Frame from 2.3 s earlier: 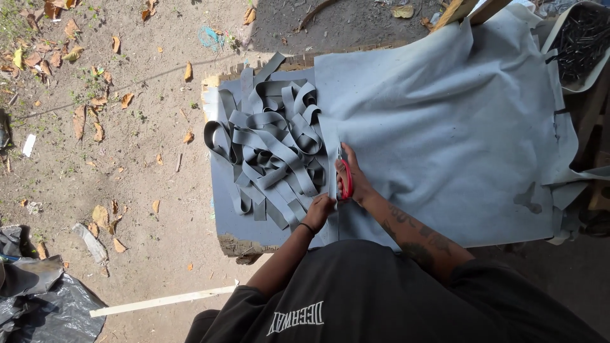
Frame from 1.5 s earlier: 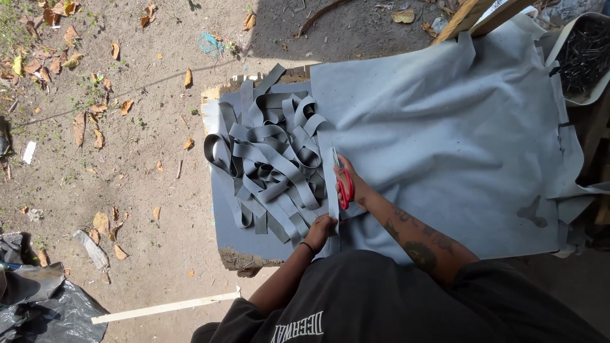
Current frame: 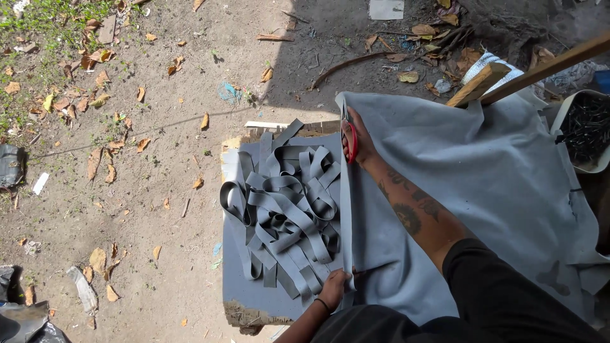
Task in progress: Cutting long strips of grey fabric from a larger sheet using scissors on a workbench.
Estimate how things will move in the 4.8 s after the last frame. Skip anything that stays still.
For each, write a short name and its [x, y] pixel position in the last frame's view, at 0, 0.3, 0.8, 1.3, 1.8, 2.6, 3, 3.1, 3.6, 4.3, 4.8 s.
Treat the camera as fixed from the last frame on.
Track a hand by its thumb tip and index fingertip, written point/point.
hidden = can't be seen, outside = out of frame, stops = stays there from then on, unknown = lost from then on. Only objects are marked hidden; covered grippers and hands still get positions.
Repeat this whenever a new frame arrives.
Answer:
red-handled scissors: [348, 132] [353, 123] [444, 282] outside outside outside outside outside outside outside outside
large grey fabric sheet: [462, 200] [452, 219] [452, 219] [452, 219] [452, 219] [452, 219] [452, 219] [452, 219] [452, 219] [450, 234] [451, 261]
long grey fabric strip: [347, 214] [349, 222] [314, 225] hidden hidden hidden hidden hidden hidden hidden hidden
left hand: [348, 272]/[351, 278] [349, 272]/[346, 278] [294, 228]/[299, 232] outside unknown
right hand: [343, 121]/[347, 108] [347, 114]/[350, 101] [448, 269]/[445, 256] outside/[471, 332] outside outside outside outside outside outside outside

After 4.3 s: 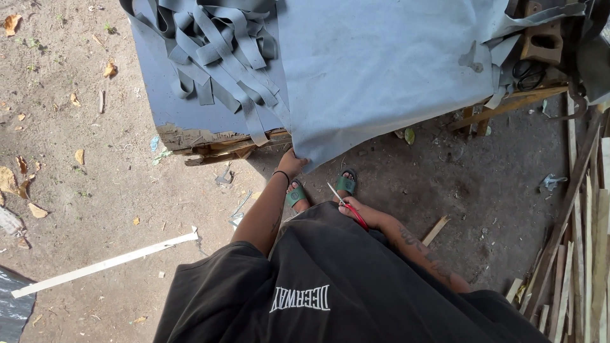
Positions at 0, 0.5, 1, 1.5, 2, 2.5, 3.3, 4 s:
red-handled scissors: [347, 207] [323, 193] [322, 198] [318, 188] [317, 177] [312, 165] [312, 137] [311, 111]
large grey fabric sheet: [381, 48] [381, 69] [383, 64] [386, 61] [387, 49] [386, 45] [388, 7] [388, 8]
long grey fabric strip: hidden hidden hidden hidden [303, 166] [300, 163] [302, 150] [298, 141]
left hand: [310, 157]/[302, 149] [312, 174]/[308, 166] [310, 176]/[306, 169] [309, 179]/[304, 174] [309, 182]/[304, 180] [308, 184]/[303, 183] [309, 187]/[305, 181] [302, 186]/[298, 176]
right hand: [336, 206]/[338, 203] [317, 189]/[311, 183] [315, 190]/[313, 199] [310, 182]/[307, 182] [309, 168]/[313, 160] [306, 152]/[309, 141] [305, 127]/[306, 120] [305, 95]/[301, 100]

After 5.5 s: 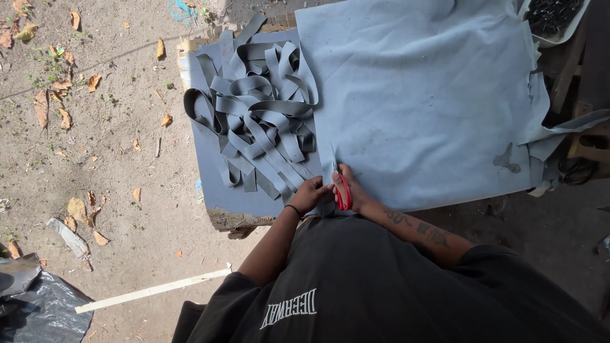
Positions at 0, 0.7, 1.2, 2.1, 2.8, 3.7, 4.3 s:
red-handled scissors: [340, 184] [338, 153] [337, 132] [326, 76] [317, 28] [318, 1] [404, 138]
long grey fabric strip: [327, 179] [328, 162] [327, 156] [324, 141] [321, 126] [324, 125] [279, 95]
left hand: [331, 184]/[327, 190] [332, 184]/[331, 186] [331, 186]/[327, 189] [330, 187]/[328, 189] [329, 181]/[333, 181] [330, 186]/[321, 190] [255, 101]/[251, 95]
right hand: [334, 171]/[333, 167] [333, 139]/[331, 135] [330, 118]/[328, 125] [317, 61]/[317, 76] [306, 8]/[304, 22] outside [402, 126]/[393, 130]

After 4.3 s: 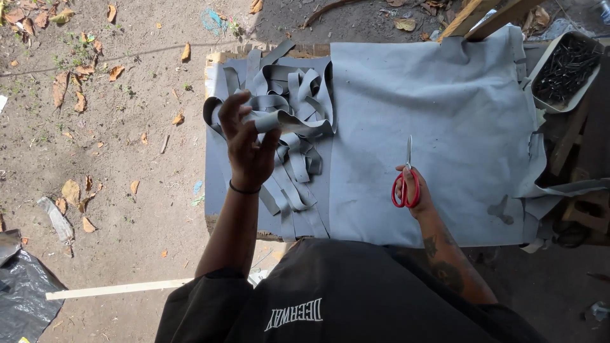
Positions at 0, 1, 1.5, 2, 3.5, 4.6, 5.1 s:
red-handled scissors: [407, 178] [414, 237] [455, 311] outside [348, 323] [341, 305] [340, 290]
large grey fabric sheet: [429, 141] [429, 141] [429, 141] [429, 141] [419, 197] stops
pile of grey fabric strips: [272, 133] [256, 124] stops
left hand: [277, 126]/[275, 121] [309, 169]/[303, 156] [354, 252]/[331, 243] [358, 249]/[340, 239] [340, 308]/[333, 289] [336, 315]/[332, 295] [334, 313]/[330, 299]
right hand: [407, 167]/[397, 169] [410, 228]/[405, 224] [449, 302]/[443, 295] outside [343, 320]/[338, 312] [337, 298]/[334, 288] [337, 282]/[335, 272]

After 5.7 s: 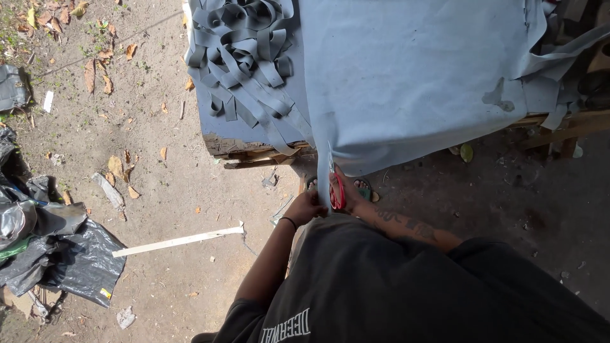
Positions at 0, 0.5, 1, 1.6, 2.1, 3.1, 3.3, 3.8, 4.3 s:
red-handled scissors: [335, 183] [331, 167] [330, 154] [328, 140] [328, 130] [319, 113] [319, 109] [319, 101] [318, 76]
large grey fabric sheet: [415, 57] [411, 42] [409, 36] [409, 35] [409, 28] [403, 29] [403, 29] [400, 25] [401, 13]
long grey fabric strip: [323, 179] [320, 176] [320, 172] [322, 171] [321, 167] [309, 129] [308, 119] [309, 86] [309, 77]
left hand: [330, 210]/[325, 206] [326, 215]/[319, 210] [325, 213]/[316, 211] [326, 216]/[318, 213] [326, 217]/[318, 214] [302, 165]/[290, 150] [299, 101]/[291, 95] [311, 86]/[305, 96] [310, 79]/[303, 92]
right hand: [330, 170]/[331, 159] [323, 159]/[327, 152] [323, 144]/[326, 137] [319, 125]/[319, 129] [321, 115]/[320, 124] [311, 97]/[310, 105] [311, 94]/[310, 104] [311, 84]/[315, 89] [310, 62]/[312, 66]

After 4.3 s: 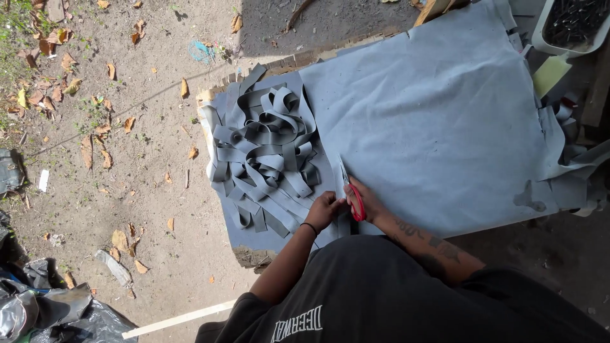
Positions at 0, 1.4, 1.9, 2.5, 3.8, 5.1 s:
red-handled scissors: [353, 194] [334, 112] [326, 92] [382, 126] [532, 302] outside
large grey fabric sheet: [429, 131] [435, 125] [432, 128] [430, 133] [430, 133] [424, 160]
long grey fabric strip: [340, 191] [338, 171] [336, 167] [327, 162] [334, 184] [334, 184]
left hand: [344, 197]/[337, 209] [343, 199]/[340, 207] [343, 201]/[341, 208] [336, 197]/[334, 198] [380, 264]/[357, 256] [391, 297]/[380, 281]
right hand: [344, 185]/[343, 180] [322, 94]/[321, 104] [315, 76]/[318, 87] [378, 111]/[369, 118] [522, 307]/[512, 290] outside

